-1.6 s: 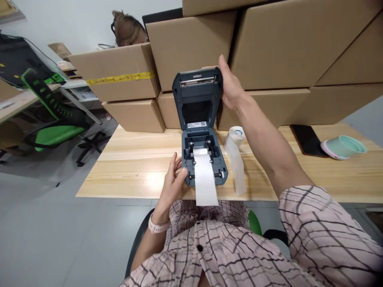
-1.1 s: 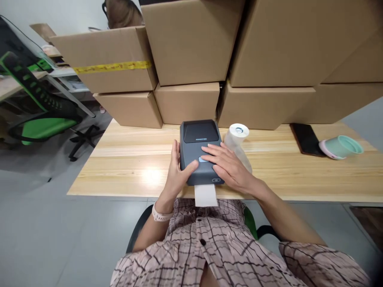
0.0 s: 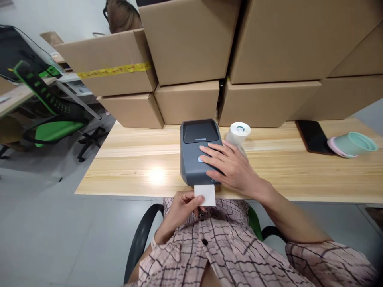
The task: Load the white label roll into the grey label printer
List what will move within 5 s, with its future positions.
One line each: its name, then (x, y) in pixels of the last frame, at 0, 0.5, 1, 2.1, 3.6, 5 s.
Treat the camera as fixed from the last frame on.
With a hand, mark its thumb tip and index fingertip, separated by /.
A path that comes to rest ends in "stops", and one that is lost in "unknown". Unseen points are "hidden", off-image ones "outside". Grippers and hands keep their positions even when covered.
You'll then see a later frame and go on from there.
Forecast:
grey label printer with hinged lid: (200, 151) (202, 145) (198, 128) (198, 123) stops
small white paper roll with black core: (199, 149) (199, 149) (199, 149) (201, 151) (264, 149) (264, 149)
large white label roll: (239, 133) (239, 133) (239, 133) (239, 133) (216, 128) (199, 144)
left hand: (204, 195)/(203, 208) (170, 153)/(171, 150) (192, 148)/(183, 131) (188, 148)/(175, 128) (186, 148)/(176, 129) (186, 147)/(181, 130)
right hand: (206, 170)/(198, 160) (213, 183)/(206, 140) (209, 46)/(199, 43) (206, 155)/(191, 152) (218, 145)/(209, 129) (211, 197)/(194, 172)

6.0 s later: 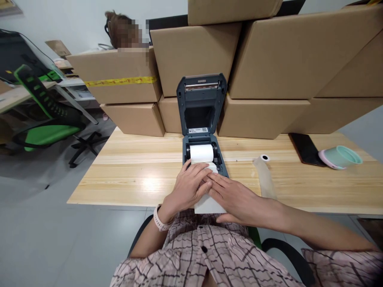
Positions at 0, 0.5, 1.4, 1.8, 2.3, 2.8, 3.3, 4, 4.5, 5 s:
grey label printer with hinged lid: (201, 133) (201, 133) (204, 160) (205, 161) (205, 161) (205, 161) (208, 157) (202, 134) stops
large white label roll: (202, 153) (202, 153) (202, 153) (202, 153) (202, 153) (202, 153) (202, 153) (202, 153) (202, 155) (253, 136)
left hand: (211, 181)/(213, 172) (216, 211)/(220, 193) (192, 173)/(177, 152) (193, 176)/(181, 154) (205, 198)/(203, 213) (174, 186)/(180, 182) (177, 177)/(181, 153) (190, 160)/(188, 142) (187, 161)/(189, 149) (187, 162)/(189, 148)
right hand: (212, 220)/(203, 188) (248, 79)/(244, 64) (219, 185)/(207, 168) (218, 188)/(207, 172) (211, 192)/(205, 172) (219, 197)/(214, 160) (238, 179)/(229, 143) (204, 114)/(210, 77) (201, 164)/(183, 140) (252, 147)/(245, 111)

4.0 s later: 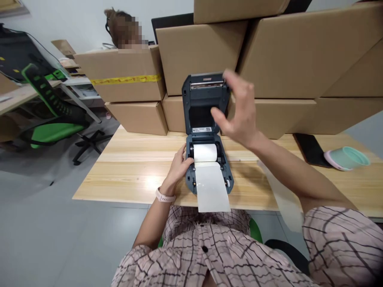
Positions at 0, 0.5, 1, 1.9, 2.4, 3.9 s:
small white paper roll with black core: (269, 160) (269, 160) (269, 160) (271, 167) (202, 159) (205, 159)
large white label roll: (205, 153) (205, 154) (256, 135) (249, 145) stops
left hand: (193, 159)/(191, 141) (190, 160)/(192, 148) (190, 160)/(192, 147) (191, 161)/(194, 147) (196, 158)/(192, 145) (196, 164)/(179, 146)
right hand: (209, 113)/(215, 75) (204, 162)/(187, 139) (256, 147)/(250, 110) (265, 173)/(260, 167) (204, 161)/(200, 159) (238, 125)/(231, 108)

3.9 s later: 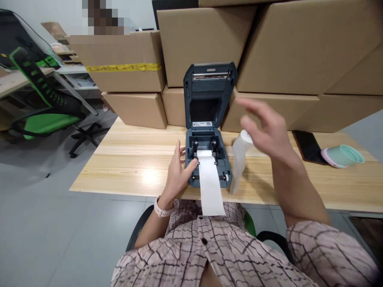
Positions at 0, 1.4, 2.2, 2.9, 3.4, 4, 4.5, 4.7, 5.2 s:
grey label printer with hinged lid: (206, 128) (207, 153) (208, 154) (209, 142) (207, 128) stops
small white paper roll with black core: (204, 154) (204, 154) (204, 154) (204, 154) (204, 154) (203, 153) (278, 154) (268, 156) (263, 156)
left hand: (196, 158)/(179, 140) (195, 160)/(186, 144) (194, 186)/(192, 205) (190, 144)/(183, 130) (199, 149)/(189, 130) (192, 153)/(182, 130) (193, 152)/(187, 130) stops
right hand: (240, 118)/(234, 100) (224, 167)/(211, 156) (208, 178)/(204, 167) (241, 130)/(246, 93) (223, 95)/(234, 67) (206, 153)/(195, 152) (276, 159)/(266, 151) (267, 159)/(262, 155) (259, 150)/(253, 134)

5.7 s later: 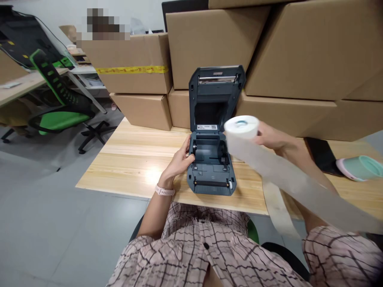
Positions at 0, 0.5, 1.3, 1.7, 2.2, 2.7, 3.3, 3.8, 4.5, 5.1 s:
grey label printer with hinged lid: (211, 132) (211, 132) (211, 132) (211, 132) (211, 132) (211, 132) (211, 132) (211, 132) (211, 159) (211, 160)
large white label roll: (241, 135) (208, 153) stops
left hand: (196, 156)/(191, 134) (195, 156)/(190, 134) (212, 183)/(218, 164) (214, 187)/(218, 177) (217, 190)/(218, 178) (228, 202)/(224, 175) (228, 209)/(227, 184) (222, 224)/(229, 213) (201, 170)/(186, 148) (198, 197)/(195, 210)
right hand: (238, 145)/(228, 130) (203, 163)/(203, 149) (214, 229)/(202, 193) (215, 235)/(199, 201) (221, 237)/(203, 203) (220, 236)/(202, 206) (239, 244)/(213, 218) (259, 55)/(231, 64) (224, 189)/(216, 170) (223, 197)/(215, 170)

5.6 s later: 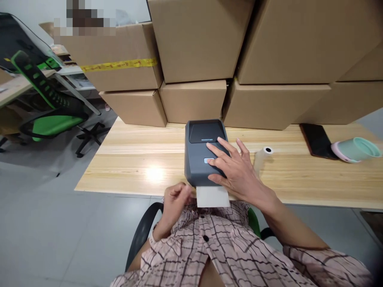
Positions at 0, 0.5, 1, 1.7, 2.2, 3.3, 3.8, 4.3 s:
grey label printer with hinged lid: (206, 152) (208, 153) (210, 135) (206, 124) stops
small white paper roll with black core: (267, 152) (267, 152) (267, 152) (267, 152) (267, 152) (267, 152) (270, 156) (239, 132)
large white label roll: (205, 145) (205, 145) (205, 145) (205, 145) (209, 142) (239, 134) stops
left hand: (190, 183)/(189, 197) (183, 177)/(181, 159) (178, 133)/(176, 120) (190, 151)/(188, 133) stops
right hand: (206, 176)/(207, 164) (238, 181)/(232, 158) (227, 135)/(244, 88) (205, 136)/(196, 109) (215, 154)/(192, 122) (287, 158)/(278, 145) (269, 164)/(267, 158) (235, 149)/(220, 136)

